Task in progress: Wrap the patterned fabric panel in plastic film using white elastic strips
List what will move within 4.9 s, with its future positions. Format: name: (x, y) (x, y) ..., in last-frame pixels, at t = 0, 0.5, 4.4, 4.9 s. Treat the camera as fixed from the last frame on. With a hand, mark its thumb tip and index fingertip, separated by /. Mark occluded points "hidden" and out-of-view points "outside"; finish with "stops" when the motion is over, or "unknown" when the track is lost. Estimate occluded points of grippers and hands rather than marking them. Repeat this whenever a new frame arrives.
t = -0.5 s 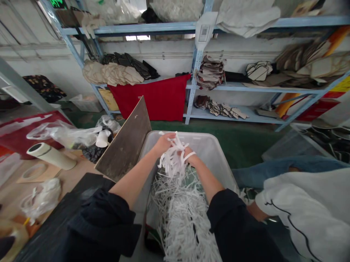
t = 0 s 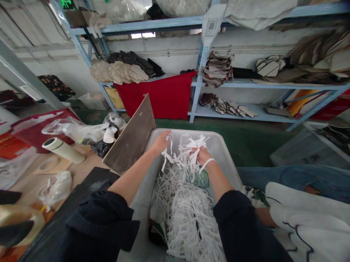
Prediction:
right hand: (192, 147)/(192, 149) (192, 144)/(192, 141) (190, 203)/(191, 197) unknown

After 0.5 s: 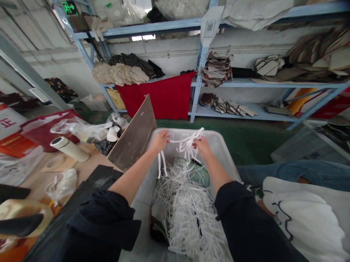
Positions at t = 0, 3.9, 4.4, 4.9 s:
right hand: (192, 139)/(192, 137) (190, 196)/(191, 192) unknown

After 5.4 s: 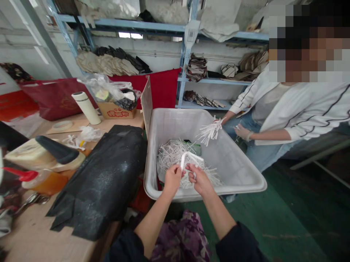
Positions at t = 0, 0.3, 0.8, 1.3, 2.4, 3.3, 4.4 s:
small bunch of white elastic strips: (186, 159) (179, 185) (186, 207) (215, 159) (199, 119) (215, 108) (202, 118)
left hand: (181, 169)/(183, 169) (177, 183)/(179, 184) (182, 199)/(182, 200) (171, 148)/(169, 152) (200, 117)/(201, 121) (184, 101)/(182, 106) unknown
right hand: (190, 166)/(190, 166) (179, 180)/(181, 183) (186, 199)/(186, 203) (209, 159)/(207, 162) (201, 120)/(200, 124) (212, 113)/(213, 118) (205, 118)/(204, 124)

